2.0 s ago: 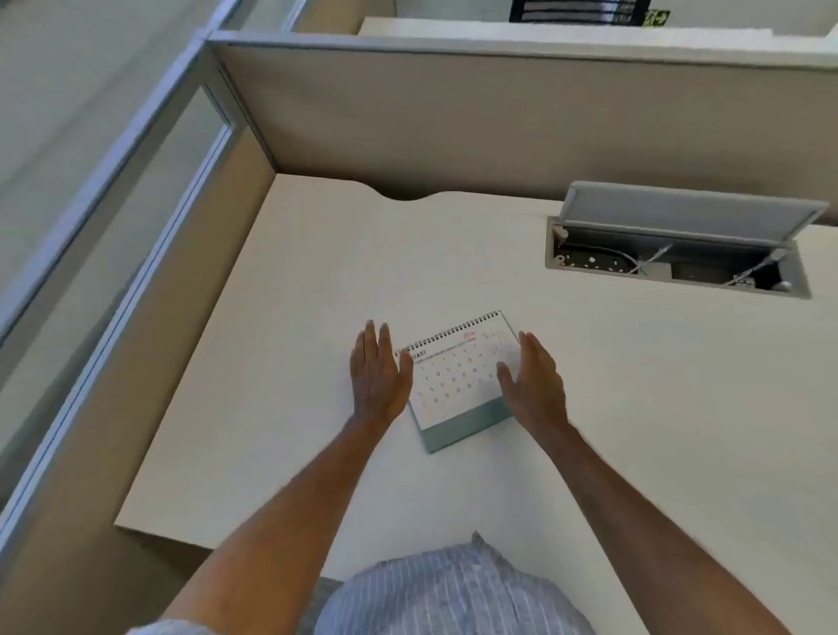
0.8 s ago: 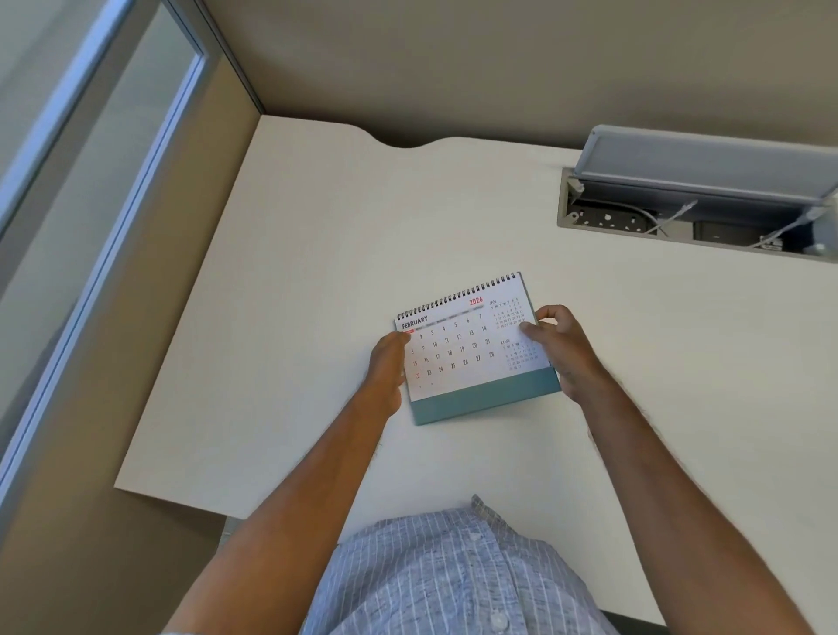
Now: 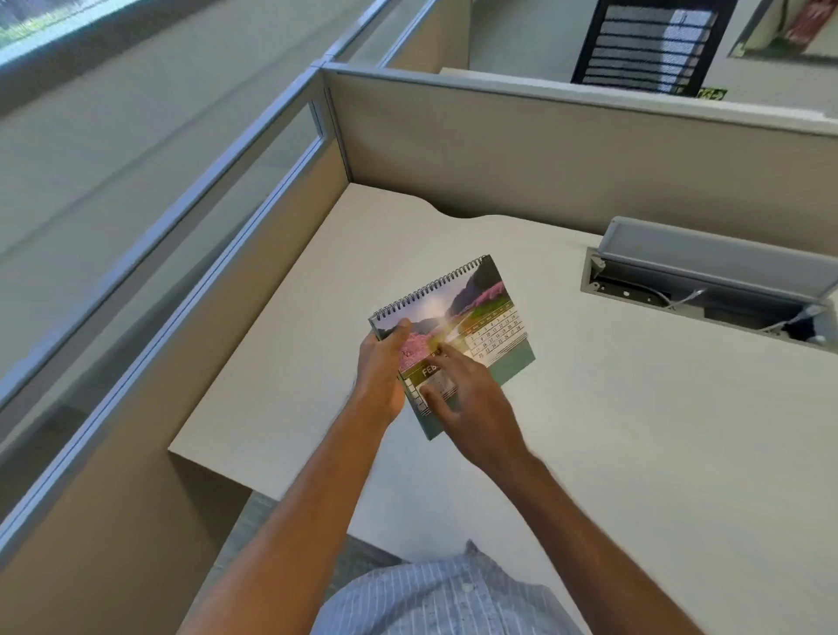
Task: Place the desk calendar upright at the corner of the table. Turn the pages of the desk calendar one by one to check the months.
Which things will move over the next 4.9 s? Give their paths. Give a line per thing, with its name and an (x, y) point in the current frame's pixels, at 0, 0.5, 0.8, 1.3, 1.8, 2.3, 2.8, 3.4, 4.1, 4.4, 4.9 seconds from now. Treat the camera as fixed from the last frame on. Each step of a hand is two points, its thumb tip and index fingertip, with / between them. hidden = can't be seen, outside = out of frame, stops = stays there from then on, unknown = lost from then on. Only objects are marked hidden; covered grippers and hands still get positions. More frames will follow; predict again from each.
spiral-bound desk calendar: (454, 340) (417, 313) (411, 291) (390, 244) (372, 196) (369, 192) (367, 187) (368, 188) (368, 187) (360, 180) (361, 179)
left hand: (408, 325)/(413, 326) (363, 284)/(364, 289) (343, 265)/(341, 260) (332, 223)/(324, 212) (313, 179)/(317, 181) (313, 172)/(317, 179) (314, 171)/(317, 169) (312, 169)/(315, 166) (310, 167)/(319, 168) (305, 175)/(321, 171) (313, 170)/(319, 175)
right hand: (423, 388)/(431, 357) (488, 320)/(490, 300) (469, 307)/(475, 287) (447, 260)/(441, 248) (424, 204)/(417, 196) (416, 202)/(410, 193) (414, 215)/(416, 196) (411, 208)/(419, 205) (412, 192)/(416, 204) (412, 146)/(406, 149) (407, 118)/(398, 125)

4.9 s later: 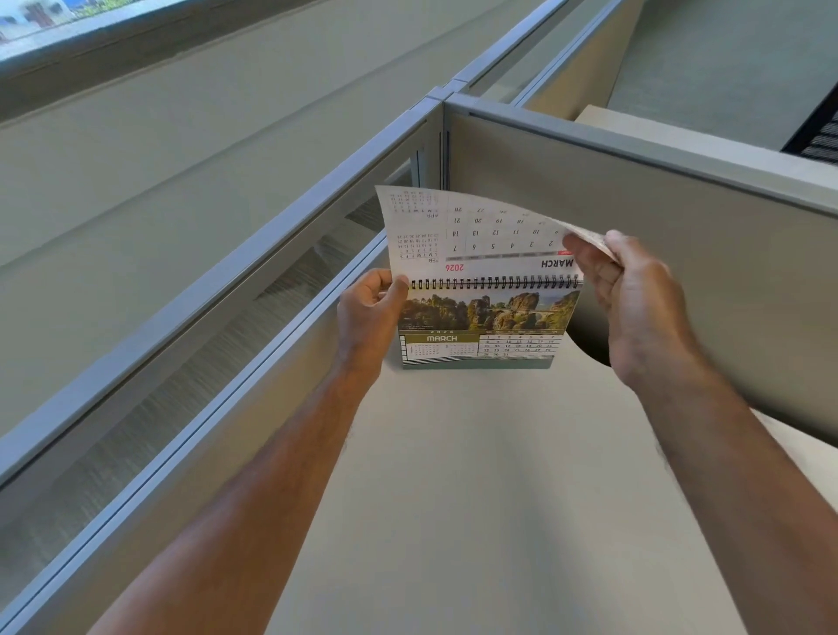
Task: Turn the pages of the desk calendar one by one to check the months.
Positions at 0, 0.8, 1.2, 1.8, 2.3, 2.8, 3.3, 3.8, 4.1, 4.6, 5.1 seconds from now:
left hand: (398, 280)/(406, 286) (402, 267)/(403, 267) (400, 275)/(408, 284) (400, 275)/(409, 281) (400, 275)/(409, 280) (403, 274)/(411, 280) (402, 273)/(412, 281) (388, 280)/(413, 281) (405, 276)/(411, 287) (404, 271)/(408, 282) (404, 268)/(411, 276)
right hand: (609, 236)/(580, 241) (538, 319)/(543, 277) (552, 323)/(554, 270) (529, 374)/(559, 341) (549, 367)/(562, 356) (559, 363)/(573, 369) (584, 354)/(569, 364) (633, 256)/(564, 282) (573, 267)/(545, 276) (545, 333)/(555, 274) (548, 339)/(580, 278)

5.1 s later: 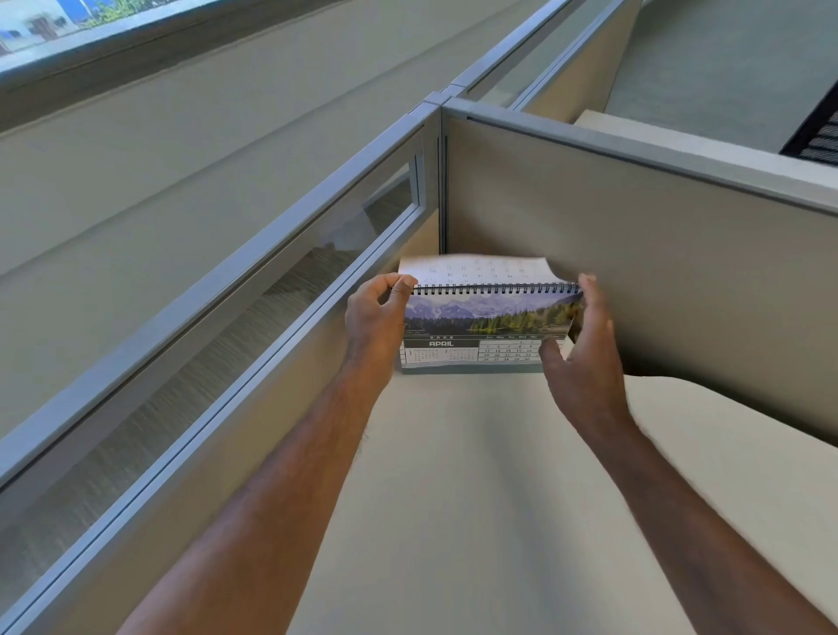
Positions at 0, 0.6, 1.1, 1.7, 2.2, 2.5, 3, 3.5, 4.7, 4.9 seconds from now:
left hand: (402, 273)/(410, 282) (404, 276)/(409, 291) (405, 274)/(414, 280) (392, 278)/(416, 286) (394, 312)/(416, 288) (408, 282)/(414, 285) stops
right hand: (548, 344)/(580, 281) (548, 368)/(559, 362) (559, 368)/(576, 373) (592, 345)/(584, 348) (612, 252)/(591, 244) (611, 235)/(559, 271) (538, 332)/(539, 282) (558, 315)/(537, 282) (547, 367)/(558, 364) (546, 364)/(565, 353)

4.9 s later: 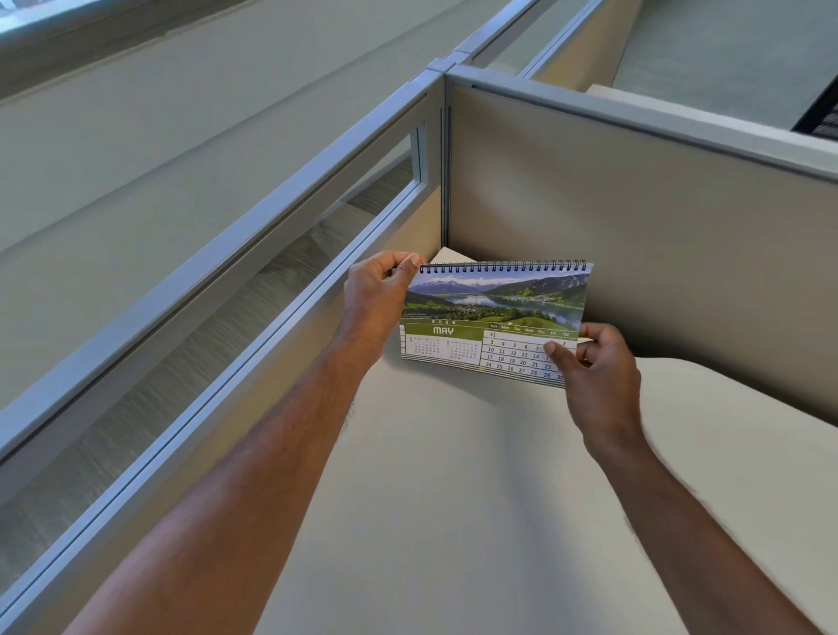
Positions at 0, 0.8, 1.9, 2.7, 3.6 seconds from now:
left hand: (413, 254)/(420, 263) (398, 268)/(419, 264) (407, 255)/(395, 245) (431, 276)/(435, 259) (428, 276)/(427, 267)
right hand: (552, 343)/(571, 332) (640, 228)/(601, 239) (523, 282)/(508, 259) (457, 271)/(457, 255) (556, 272)/(563, 260)

